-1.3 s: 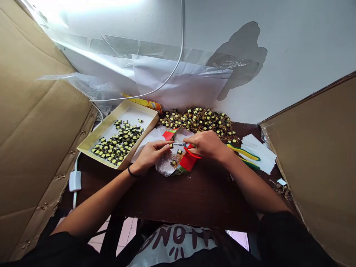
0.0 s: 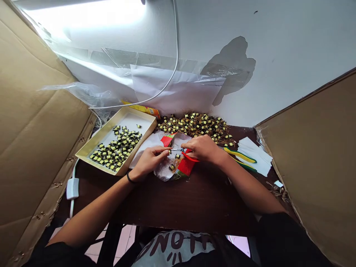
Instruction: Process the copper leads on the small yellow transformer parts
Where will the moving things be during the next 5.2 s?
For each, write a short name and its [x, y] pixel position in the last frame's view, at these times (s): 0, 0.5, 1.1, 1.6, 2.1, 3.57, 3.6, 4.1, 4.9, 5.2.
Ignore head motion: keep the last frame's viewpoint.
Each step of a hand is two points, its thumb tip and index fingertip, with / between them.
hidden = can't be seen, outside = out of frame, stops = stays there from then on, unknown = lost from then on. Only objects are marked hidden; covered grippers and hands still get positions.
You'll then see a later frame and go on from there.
red-handled scissors: [185, 152] [184, 152] [184, 154] [183, 158] [186, 148] [185, 140] stops
right hand: [185, 153]/[184, 150] [186, 153]/[184, 151] [186, 154]/[186, 153] [184, 156]/[185, 156] [186, 149]/[187, 147] [172, 152]/[173, 150] [171, 152]/[173, 150] [171, 152]/[173, 151] [172, 155]/[172, 158] [173, 156]/[170, 159]

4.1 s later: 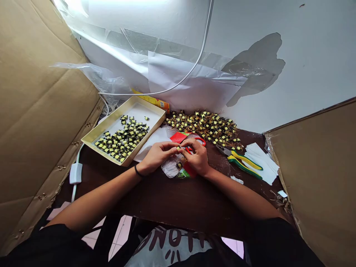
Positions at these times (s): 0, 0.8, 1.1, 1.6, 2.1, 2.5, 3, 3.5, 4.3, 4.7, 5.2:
left hand: [181, 149]/[182, 148] [182, 150]/[182, 152] [182, 150]/[182, 150] [181, 149]/[182, 147] [182, 150]/[182, 148] [182, 151]/[181, 145] [184, 151]/[177, 153] [182, 151]/[178, 154] [179, 150]/[178, 153] [178, 150]/[176, 153] [177, 147]/[175, 149]
right hand: [179, 149]/[181, 148] [179, 152]/[179, 154] [180, 153]/[177, 155] [181, 148]/[182, 145] [180, 150]/[180, 147] [178, 154]/[177, 149] stops

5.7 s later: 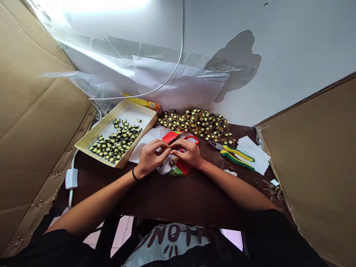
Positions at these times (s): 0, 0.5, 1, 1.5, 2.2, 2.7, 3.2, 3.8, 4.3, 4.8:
red-handled scissors: [185, 136] [185, 136] [185, 136] [185, 136] [185, 136] [185, 136] [185, 136] [185, 141] [185, 145] [189, 144]
small yellow transformer: [170, 149] [169, 148] [169, 149] [169, 147] [169, 146] [168, 146] [168, 147] [168, 145] stops
left hand: [170, 149]/[170, 151] [169, 148]/[168, 152] [168, 149]/[167, 152] [170, 148]/[168, 151] [171, 145]/[167, 149] [171, 146]/[167, 150] [171, 146]/[166, 149] [171, 144]/[168, 140] [169, 142]/[170, 140] [171, 143]/[171, 141]
right hand: [169, 152]/[170, 148] [169, 152]/[169, 149] [169, 152]/[169, 149] [169, 151]/[170, 149] [169, 149]/[171, 146] [168, 151]/[170, 148] [168, 150]/[170, 148] [171, 149]/[172, 143] [187, 148]/[177, 138] [190, 148]/[181, 138]

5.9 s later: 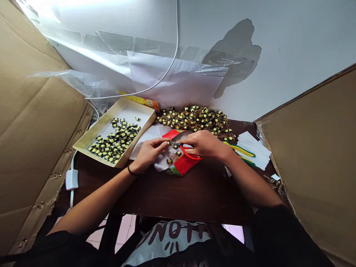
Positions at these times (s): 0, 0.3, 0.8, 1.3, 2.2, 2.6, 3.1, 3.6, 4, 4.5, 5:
red-handled scissors: [185, 148] [185, 148] [184, 150] [187, 149] [189, 139] [195, 139] [195, 139] [194, 141] [210, 137] [216, 138] [216, 138]
left hand: [172, 143]/[172, 140] [171, 143]/[171, 141] [171, 145]/[172, 143] [172, 146]/[172, 145] [170, 141]/[167, 139] [173, 147]/[171, 144] [170, 144]/[169, 144] [172, 145]/[170, 143] [172, 148]/[170, 147] [170, 149]/[171, 149] [167, 142]/[167, 141]
right hand: [185, 149]/[178, 144] [185, 149]/[179, 145] [184, 150]/[180, 146] [189, 150]/[188, 148] [191, 142]/[186, 131] [184, 167]/[182, 156] [197, 155]/[192, 153] [193, 141]/[192, 133] [212, 137]/[206, 131] [184, 154]/[186, 149] [191, 150]/[194, 149]

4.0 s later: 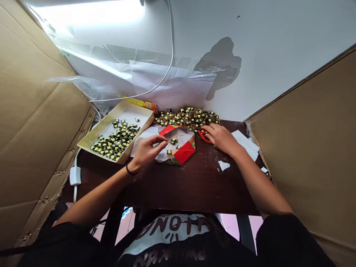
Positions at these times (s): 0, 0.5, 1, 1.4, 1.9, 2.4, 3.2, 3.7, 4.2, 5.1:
left hand: [169, 143]/[168, 143] [168, 146]/[169, 146] [165, 138]/[164, 138] [168, 141]/[163, 140] [168, 143]/[165, 140] [167, 142]/[166, 141] [168, 142]/[167, 141] [168, 143]/[167, 142] [168, 143]/[167, 142] [164, 138]/[167, 137]
right hand: [205, 135]/[200, 130] [180, 151]/[182, 147] [186, 146]/[189, 146] [166, 147]/[164, 135] [164, 146]/[165, 135] [164, 147]/[167, 137] [165, 146]/[172, 141] [166, 146]/[171, 143] [172, 146]/[172, 140] [209, 135]/[201, 130]

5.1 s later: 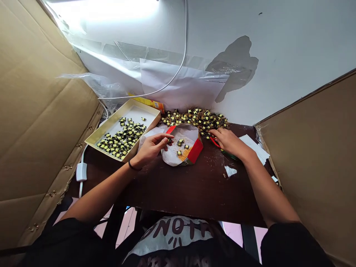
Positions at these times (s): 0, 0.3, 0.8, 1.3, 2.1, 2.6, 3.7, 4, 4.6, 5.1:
red-handled scissors: [215, 140] [212, 135] [185, 143] [186, 146] [186, 145] [185, 140] [184, 143] stops
left hand: [171, 139]/[174, 138] [170, 137]/[173, 137] [172, 139]/[173, 138] [172, 140]/[173, 137] [173, 140]/[174, 138] [173, 141]/[174, 139] [176, 144]/[175, 141] stops
right hand: [217, 138]/[208, 133] [216, 134]/[203, 125] [185, 145]/[177, 137] [183, 148]/[180, 139] [186, 143]/[181, 140] [174, 148]/[177, 134] [175, 144]/[178, 135] [175, 144]/[177, 136] [177, 145]/[175, 140] [174, 146]/[180, 136]

